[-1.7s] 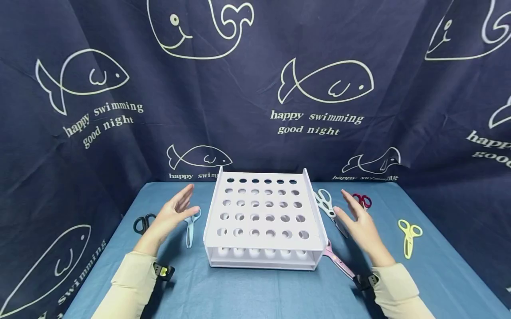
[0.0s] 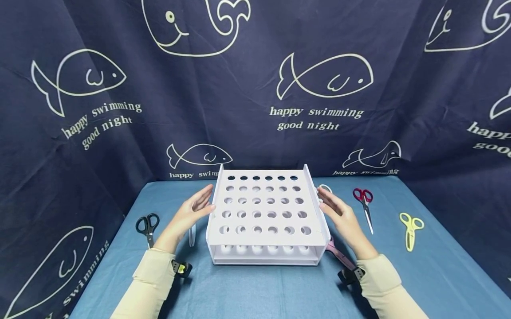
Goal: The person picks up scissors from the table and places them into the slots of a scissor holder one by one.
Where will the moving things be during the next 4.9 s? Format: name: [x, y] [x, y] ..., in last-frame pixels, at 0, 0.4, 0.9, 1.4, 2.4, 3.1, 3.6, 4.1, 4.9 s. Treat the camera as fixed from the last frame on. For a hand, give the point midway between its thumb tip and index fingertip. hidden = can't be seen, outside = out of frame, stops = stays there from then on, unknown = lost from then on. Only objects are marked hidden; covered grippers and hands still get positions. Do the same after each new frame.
right hand: [326, 196] [323, 197] [322, 198] [323, 197] [323, 198] [325, 197] [347, 199] [366, 201] [393, 204]

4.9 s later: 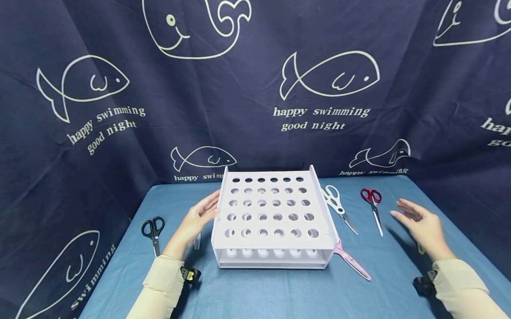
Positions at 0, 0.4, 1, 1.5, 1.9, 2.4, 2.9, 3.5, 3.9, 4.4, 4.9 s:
yellow scissors: [421, 245] [421, 245] [421, 245] [421, 245] [421, 245] [421, 245] [421, 245] [426, 234] stops
right hand: [403, 205] [409, 205] [416, 206] [422, 210] [424, 213] [431, 214] [431, 221] [435, 226] [440, 230] [447, 231] [446, 224]

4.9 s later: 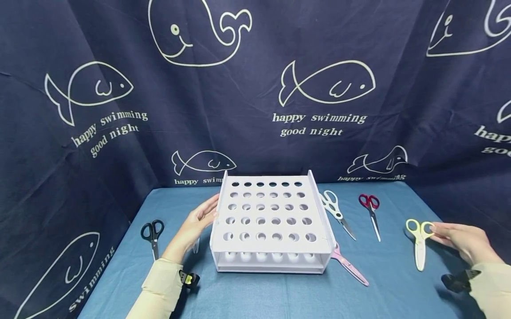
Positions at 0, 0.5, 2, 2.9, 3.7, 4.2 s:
yellow scissors: [420, 239] [419, 232] [402, 210] [378, 192] [366, 183] [354, 175]
right hand: [443, 229] [441, 221] [418, 196] [401, 181] [387, 169] [374, 161]

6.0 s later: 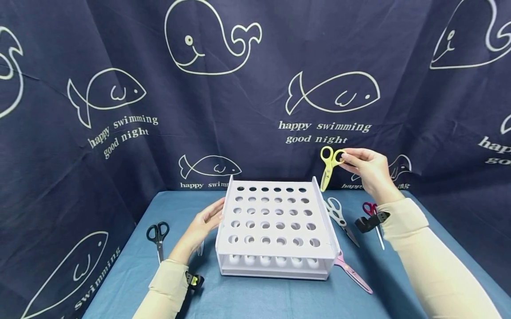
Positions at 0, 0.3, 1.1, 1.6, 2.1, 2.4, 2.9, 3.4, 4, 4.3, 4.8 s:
yellow scissors: [329, 166] [324, 166] [315, 166] [310, 167] [309, 171] [308, 173] [306, 177] [304, 179] [304, 181] stops

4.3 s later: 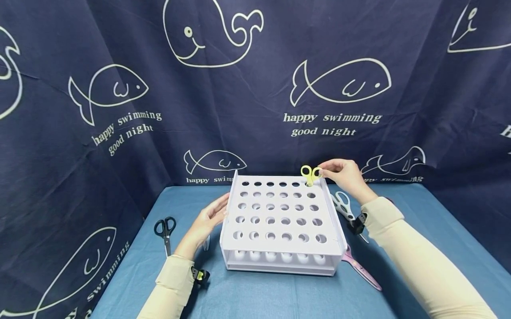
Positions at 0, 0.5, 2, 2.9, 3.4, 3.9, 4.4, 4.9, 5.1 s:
right hand: [325, 170] [323, 171] [322, 175] [323, 175] [324, 174] [328, 169] [336, 165] [355, 167] [362, 168]

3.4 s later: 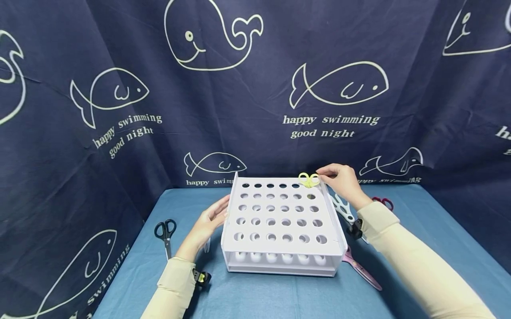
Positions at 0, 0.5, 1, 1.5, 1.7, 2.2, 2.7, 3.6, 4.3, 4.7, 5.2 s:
right hand: [324, 175] [328, 170] [335, 166] [354, 168] [361, 169] [379, 169] [388, 173] [389, 178] [389, 187] [391, 193] [392, 198]

